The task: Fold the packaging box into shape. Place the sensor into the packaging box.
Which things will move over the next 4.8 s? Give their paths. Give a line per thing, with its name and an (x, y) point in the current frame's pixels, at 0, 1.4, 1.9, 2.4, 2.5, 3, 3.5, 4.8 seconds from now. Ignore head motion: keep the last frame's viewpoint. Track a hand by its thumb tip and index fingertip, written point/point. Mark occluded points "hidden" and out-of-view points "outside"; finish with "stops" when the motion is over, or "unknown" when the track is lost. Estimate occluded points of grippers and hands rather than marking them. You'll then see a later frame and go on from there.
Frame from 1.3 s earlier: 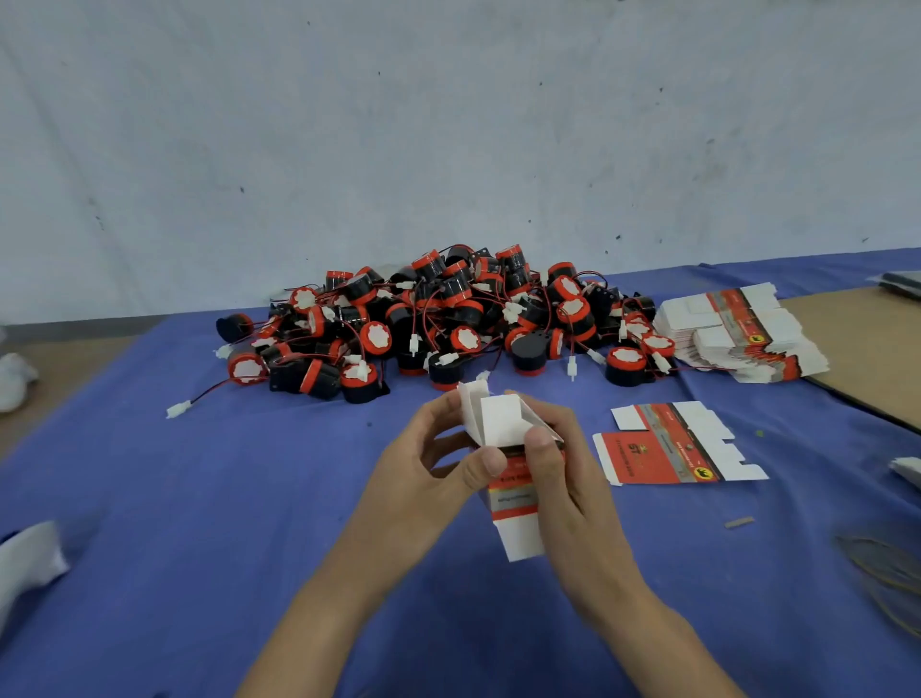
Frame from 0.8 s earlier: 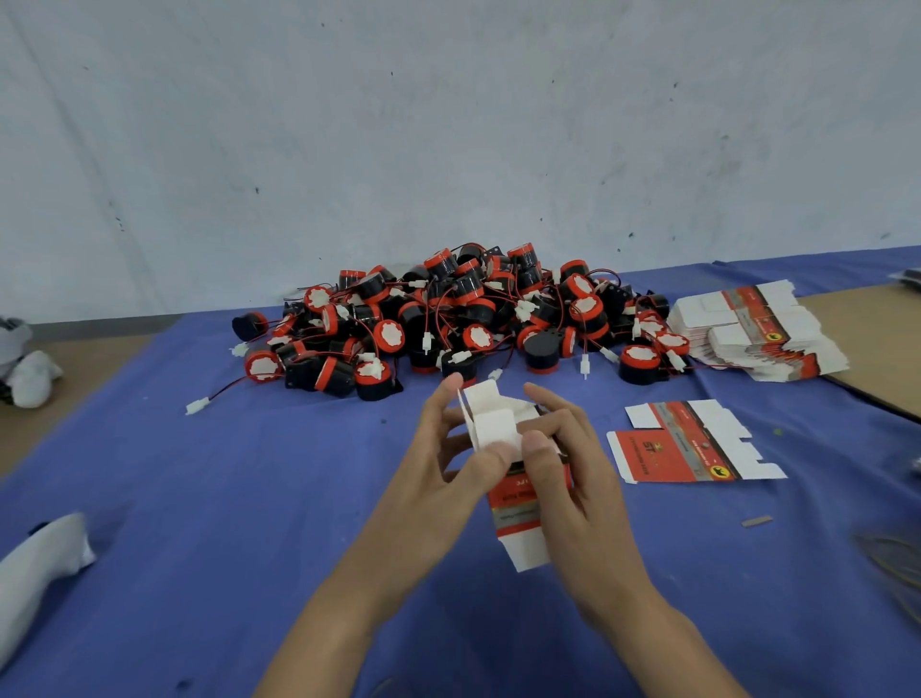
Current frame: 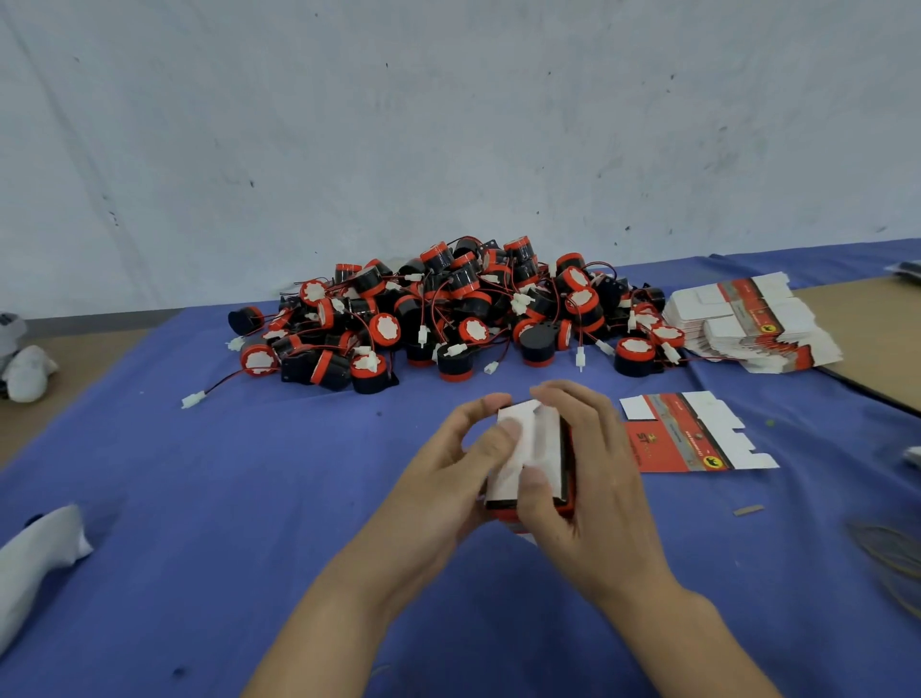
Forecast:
red and white packaging box: (528, 463) (501, 463) (553, 455) stops
black and red round sensor with wire: (455, 361) (455, 361) (455, 361) (452, 358) (456, 359) (468, 228) (605, 382) (557, 376)
left hand: (512, 422)/(522, 399) (528, 484)/(543, 471) (473, 404)/(476, 386) (467, 362)/(432, 345) (470, 361)/(443, 354) (495, 242)/(432, 160) (568, 405)/(555, 345) (540, 382)/(536, 358)
right hand: (528, 457)/(530, 393) (533, 432)/(526, 413) (589, 402)/(588, 374) (655, 372)/(645, 356) (664, 370)/(652, 354) (690, 342)/(670, 316) (620, 365)/(595, 345) (595, 380)/(593, 381)

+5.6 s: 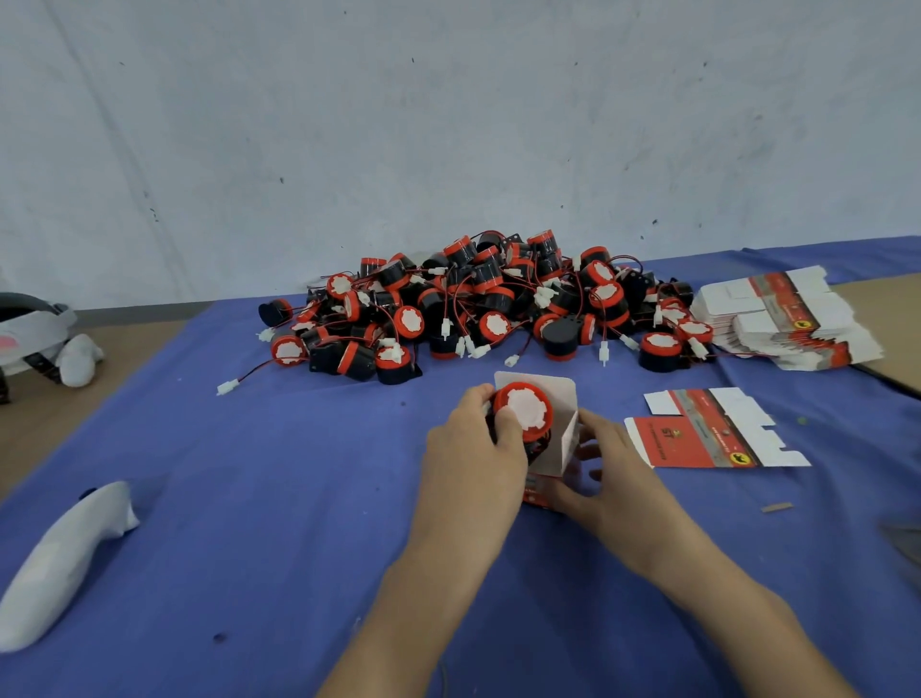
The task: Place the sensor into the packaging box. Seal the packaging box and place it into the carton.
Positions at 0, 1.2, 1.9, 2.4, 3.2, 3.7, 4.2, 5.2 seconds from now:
red and white packaging box: (547, 446) (549, 460) (546, 461) (544, 460) (541, 461) (528, 464) (513, 481) (491, 517)
black and red round sensor with wire: (522, 419) (537, 469) (536, 470) (537, 471) (531, 472) (519, 474) (484, 533) (484, 533)
left hand: (503, 397)/(496, 369) (501, 475)/(514, 461) (493, 471)/(539, 427) (507, 485)/(524, 457) (499, 468)/(525, 433) (445, 448)/(467, 425) (483, 453)/(492, 454) (461, 469)/(481, 462)
right hand: (535, 482)/(554, 411) (553, 458)/(558, 438) (548, 456)/(556, 435) (545, 454)/(558, 437) (545, 454)/(555, 441) (538, 457)/(538, 423) (533, 430)/(515, 409) (546, 481)/(508, 463)

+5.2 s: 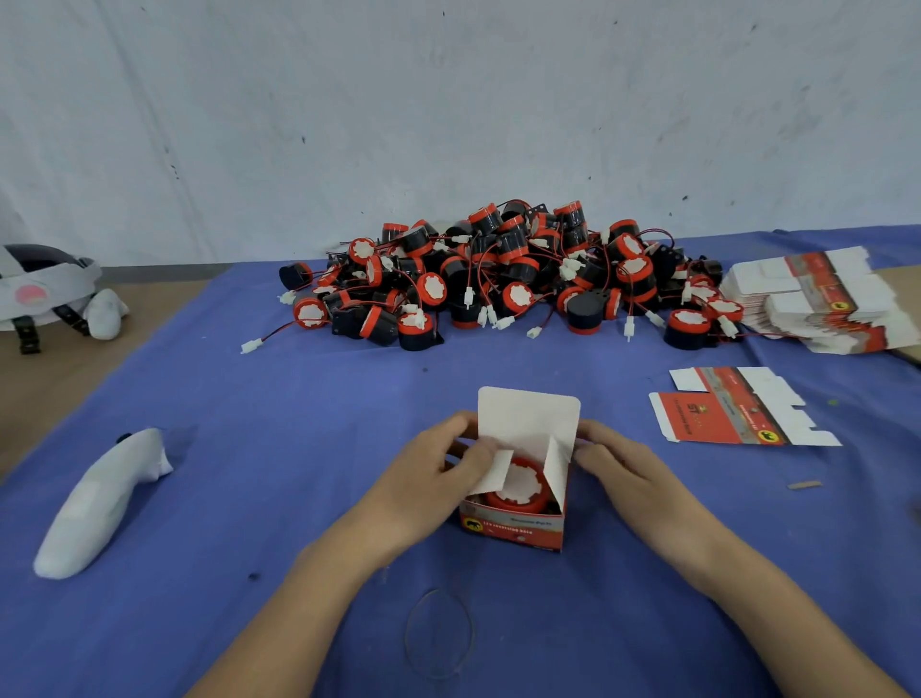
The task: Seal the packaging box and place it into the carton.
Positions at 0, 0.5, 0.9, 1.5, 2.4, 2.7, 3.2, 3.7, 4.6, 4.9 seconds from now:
red and white packaging box: (520, 478) (512, 497) (512, 493) (513, 495) (514, 496) (527, 492) (544, 424) (559, 429) (610, 409) (650, 407)
left hand: (490, 431)/(509, 425) (462, 452)/(508, 456) (499, 512)/(506, 459) (490, 495)/(518, 468) (492, 510)/(512, 475) (509, 471)/(530, 469) (501, 378)/(537, 389) (517, 379)/(555, 393) (581, 366)/(610, 373) (625, 362)/(642, 388)
right hand: (574, 447)/(537, 427) (547, 455)/(528, 453) (548, 519)/(523, 463) (547, 503)/(514, 485) (557, 518)/(527, 485) (564, 490)/(528, 464) (554, 391)/(538, 387) (575, 402)/(556, 397) (647, 375)/(610, 370) (709, 357)/(660, 344)

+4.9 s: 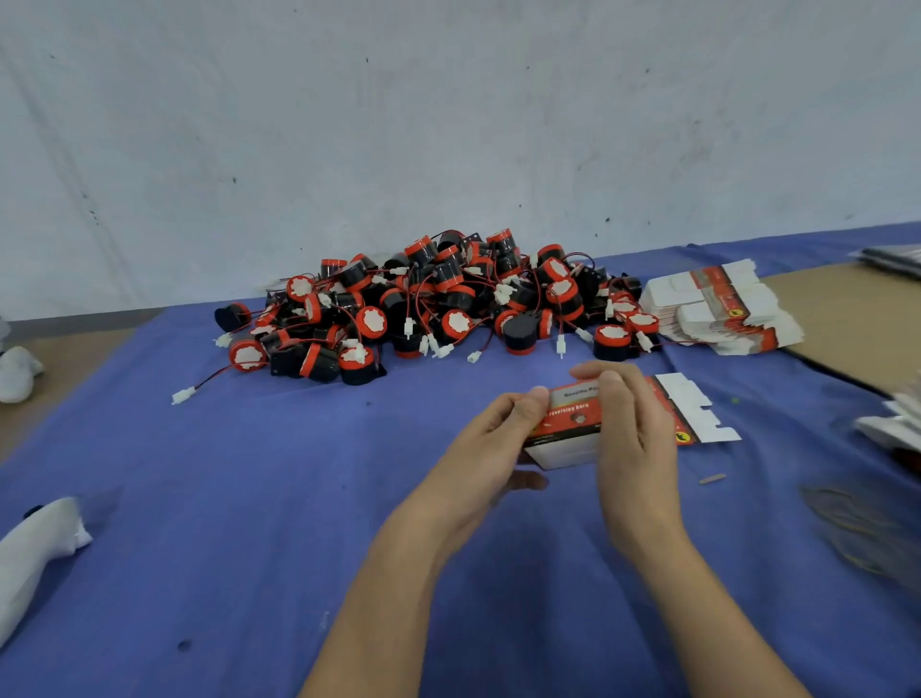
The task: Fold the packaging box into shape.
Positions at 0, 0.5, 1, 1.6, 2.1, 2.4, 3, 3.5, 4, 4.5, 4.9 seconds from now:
red and white packaging box: (682, 410) (682, 410) (682, 410) (669, 409) (622, 426) (587, 443) (550, 406) (522, 437) (538, 466) (553, 459) (548, 464)

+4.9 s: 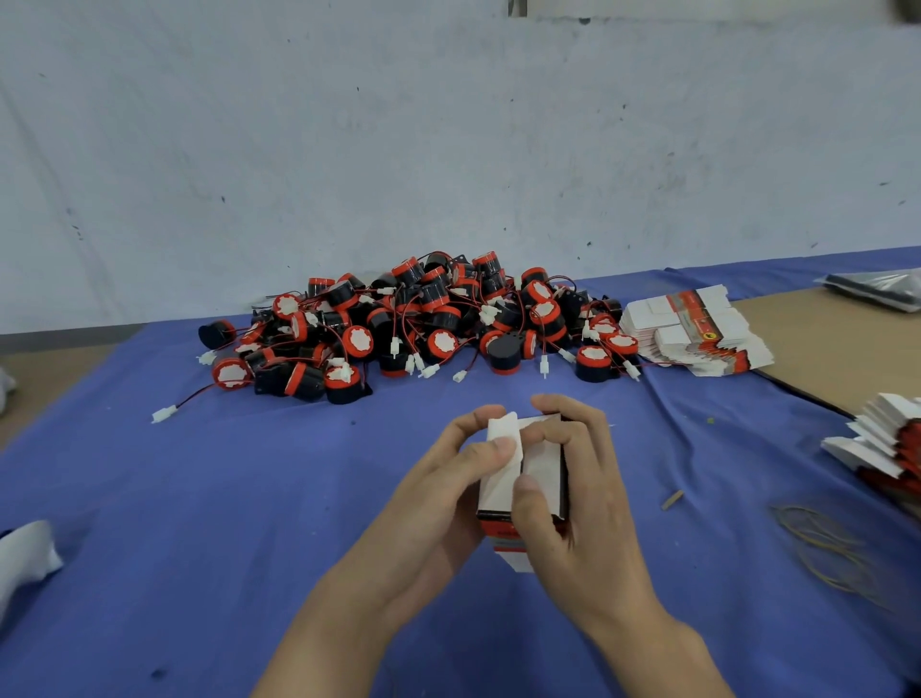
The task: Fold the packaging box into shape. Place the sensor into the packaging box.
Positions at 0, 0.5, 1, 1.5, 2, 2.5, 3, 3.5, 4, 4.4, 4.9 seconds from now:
red and white packaging box: (521, 485) (526, 489) (514, 490) (495, 468) (443, 464) (487, 451) stops
black and red round sensor with wire: (305, 381) (305, 381) (305, 381) (305, 381) (305, 381) (305, 381) (308, 379) (285, 356) (492, 410) (487, 450) (479, 496)
left hand: (525, 444)/(521, 415) (524, 462)/(526, 418) (515, 458)/(532, 424) (492, 444)/(492, 400) (450, 507)/(485, 401) (383, 387)/(378, 354) (331, 393)/(306, 365) (281, 355)/(276, 367) (482, 424)/(476, 378) (390, 375)/(388, 359) (448, 436)/(448, 425)
right hand: (523, 469)/(515, 438) (531, 468)/(530, 429) (520, 475)/(527, 403) (540, 470)/(524, 390) (472, 430)/(444, 416) (488, 455)/(502, 403) (570, 398)/(565, 360) (585, 387)/(588, 351) (503, 440)/(512, 365) (479, 465)/(473, 420) (463, 515)/(447, 442)

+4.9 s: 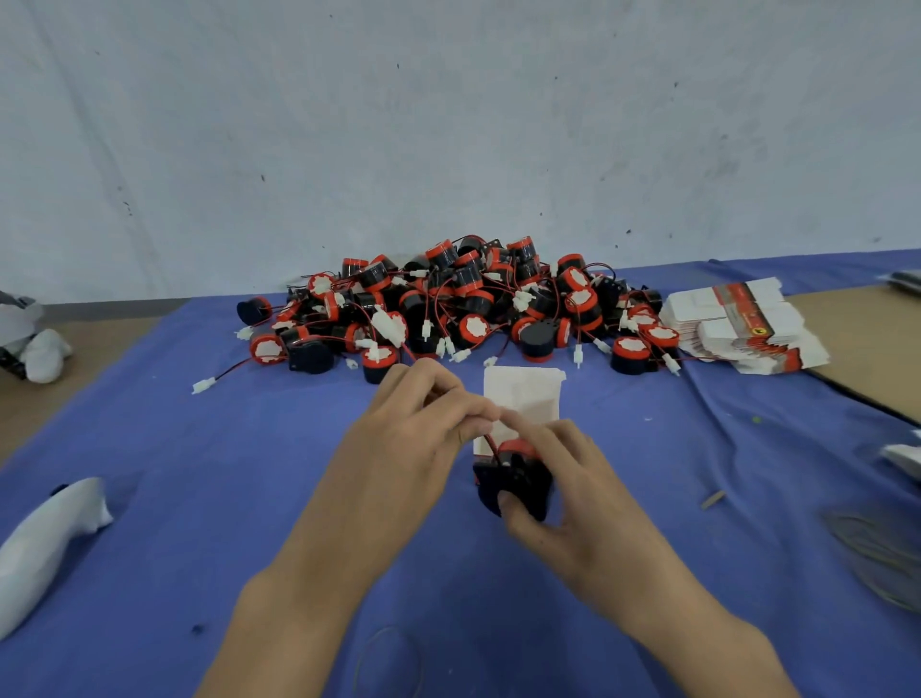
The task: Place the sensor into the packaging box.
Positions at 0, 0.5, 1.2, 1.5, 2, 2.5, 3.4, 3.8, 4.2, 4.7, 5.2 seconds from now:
red and white packaging box: (521, 414) (521, 414) (521, 414) (521, 414) (501, 451) (500, 455) (503, 456) (487, 460) (480, 460) (476, 460) (484, 460)
black and red round sensor with wire: (515, 482) (558, 427) (567, 405) (496, 405) (495, 433) (500, 461) (493, 467) (483, 472) (478, 473) (472, 470) (480, 473)
left hand: (487, 419)/(486, 408) (479, 408)/(495, 407) (551, 423)/(534, 389) (485, 432)/(496, 403) (466, 460)/(473, 454) (473, 470)/(479, 468) (474, 436)/(480, 426) (451, 453)/(463, 438) (434, 453)/(442, 449) (428, 449)/(436, 438) (420, 420)/(445, 413)
right hand: (497, 500)/(484, 425) (557, 427)/(548, 382) (588, 403)/(568, 373) (605, 409)/(619, 374) (528, 433)/(513, 408) (526, 456)/(519, 427) (502, 454)/(517, 432) (496, 461)/(499, 433) (491, 464)/(490, 435) (488, 465)/(486, 434) (499, 448)/(488, 420)

